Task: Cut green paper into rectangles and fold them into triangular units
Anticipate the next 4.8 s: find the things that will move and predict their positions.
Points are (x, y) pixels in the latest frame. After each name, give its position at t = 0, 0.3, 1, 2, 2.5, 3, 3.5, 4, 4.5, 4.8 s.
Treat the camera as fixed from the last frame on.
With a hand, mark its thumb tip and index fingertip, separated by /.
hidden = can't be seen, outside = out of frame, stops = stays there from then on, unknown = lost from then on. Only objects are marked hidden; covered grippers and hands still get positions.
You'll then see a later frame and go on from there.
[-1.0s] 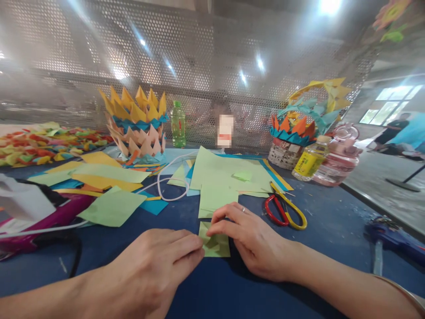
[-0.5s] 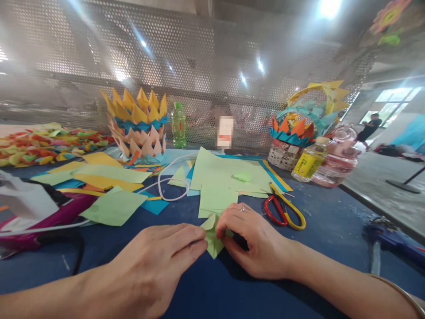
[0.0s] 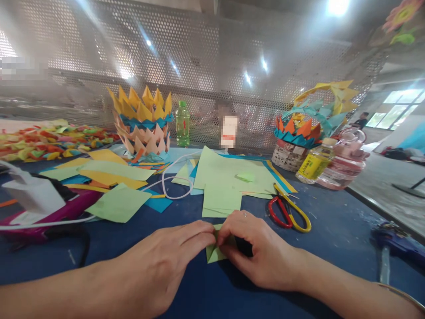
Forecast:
left hand: (176, 254)/(216, 242) (181, 258)/(216, 260) (181, 260)/(212, 269) (188, 271)/(223, 267) (191, 271)/(220, 263) (189, 273)/(220, 267) (182, 266)/(220, 266) (178, 254)/(218, 252) (179, 251)/(216, 251) (182, 256)/(220, 257)
right hand: (230, 246)/(222, 251) (231, 247)/(222, 252) (232, 244)/(221, 258) (246, 253)/(228, 266) (240, 254)/(234, 266) (238, 253)/(229, 261) (242, 235)/(227, 245) (231, 244)/(227, 250) (234, 245)/(224, 254) (236, 247)/(228, 258)

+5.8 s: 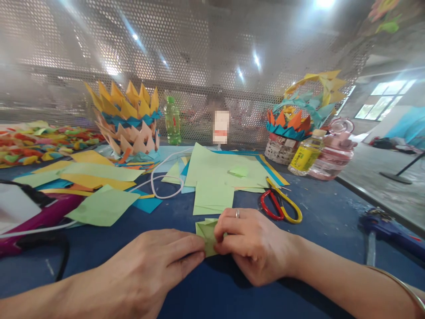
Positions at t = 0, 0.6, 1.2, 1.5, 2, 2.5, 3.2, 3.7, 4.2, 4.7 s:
green paper folded into a triangle: (209, 237) (207, 238) (213, 239) (211, 233) (207, 237) (207, 235) (208, 232) (212, 237) (213, 238) (200, 247)
right hand: (230, 244)/(224, 260) (227, 257)/(221, 263) (234, 228)/(216, 234) (224, 236)/(220, 241) (224, 240)/(214, 250) (228, 241)/(219, 253) (227, 254)/(215, 259) (234, 232)/(217, 238) (234, 227)/(221, 235) (221, 231)/(211, 236)

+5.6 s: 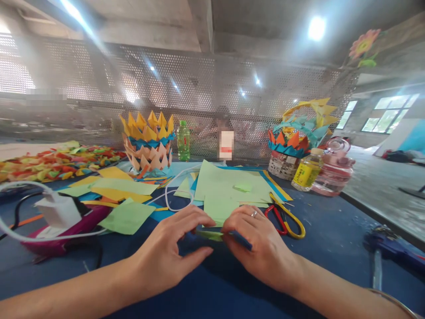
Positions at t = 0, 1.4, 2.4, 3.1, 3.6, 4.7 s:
left hand: (204, 242)/(214, 233) (204, 239)/(200, 239) (208, 234)/(205, 244) (208, 231)/(200, 250) (212, 242)/(202, 255) (203, 235)/(193, 250)
right hand: (227, 232)/(226, 240) (215, 249)/(222, 240) (218, 241)/(220, 240) (216, 244)/(221, 240) (218, 239)/(225, 246) (222, 236)/(229, 243)

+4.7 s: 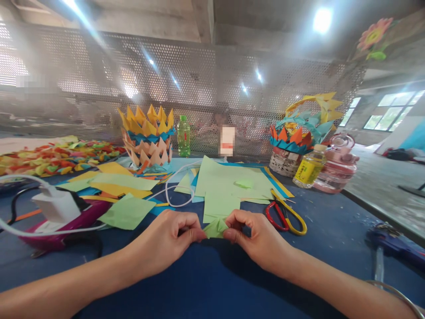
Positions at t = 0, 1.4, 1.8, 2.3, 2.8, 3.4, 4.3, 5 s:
green paper folded into a triangle: (215, 229) (214, 254) (212, 256) (211, 255) (211, 254) (212, 252) stops
left hand: (204, 231)/(193, 245) (203, 248)/(204, 251) (204, 243)/(210, 249) (203, 242)/(205, 256) (200, 245)/(202, 262) (183, 253)/(202, 273) (181, 252)/(203, 266) (201, 265)/(205, 275)
right hand: (223, 232)/(230, 239) (222, 253)/(218, 240) (222, 252)/(218, 252) (218, 250)/(219, 255) (221, 248)/(216, 258) (222, 248)/(217, 261) (233, 256)/(231, 269) (232, 256)/(231, 269)

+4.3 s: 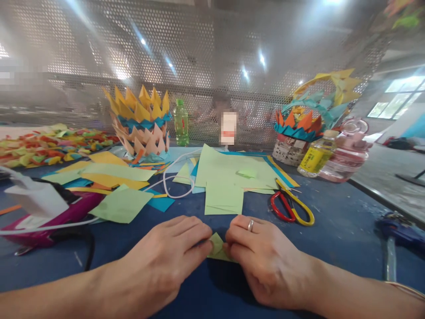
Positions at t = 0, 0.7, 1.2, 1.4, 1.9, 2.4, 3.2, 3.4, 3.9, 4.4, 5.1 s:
green paper folded into a triangle: (217, 248) (218, 248) (216, 248) (217, 251) (206, 269) (208, 271) (234, 168) stops
green paper rectangle: (224, 198) (224, 198) (224, 198) (224, 198) (224, 198) (224, 198) (224, 198) (224, 198) (221, 200) stops
left hand: (180, 250)/(205, 264) (203, 262)/(208, 272) (200, 258)/(202, 272) (196, 244)/(213, 258) (188, 226)/(214, 231) (189, 221)/(213, 225) (191, 210)/(205, 216) stops
right hand: (238, 252)/(236, 265) (237, 252)/(236, 265) (238, 249)/(235, 263) (236, 235)/(227, 244) (214, 261)/(212, 251) (216, 258)/(218, 258) (230, 212)/(226, 202) (228, 205)/(225, 196) (228, 195)/(227, 185) (221, 219)/(223, 214) (234, 211)/(231, 217)

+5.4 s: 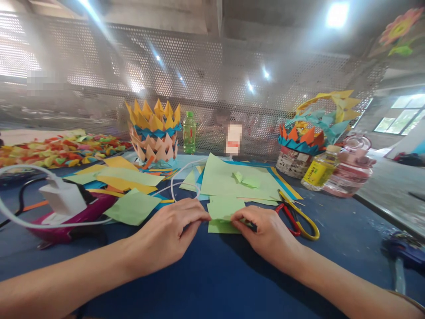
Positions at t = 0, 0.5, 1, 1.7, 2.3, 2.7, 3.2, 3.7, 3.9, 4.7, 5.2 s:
green paper rectangle: (225, 210) (225, 209) (225, 220) (224, 218) (227, 221) (227, 220) (224, 222) (223, 223) (223, 224) (215, 242) (216, 242)
left hand: (199, 217)/(210, 224) (200, 216)/(212, 216) (208, 233)/(209, 195) (205, 225)/(227, 213) (209, 227)/(223, 206) (215, 219)/(215, 209) (214, 226)/(214, 218) (212, 226)/(211, 221) (212, 227)/(211, 222) (216, 249)/(204, 262) (216, 252)/(202, 268)
right hand: (236, 221)/(233, 226) (239, 219)/(233, 222) (240, 225)/(237, 233) (236, 231)/(232, 219) (229, 228)/(227, 227) (229, 228)/(230, 227) (231, 224)/(235, 233) (231, 223)/(236, 235) (230, 223)/(235, 235) (225, 238)/(227, 250) (220, 255)/(220, 249)

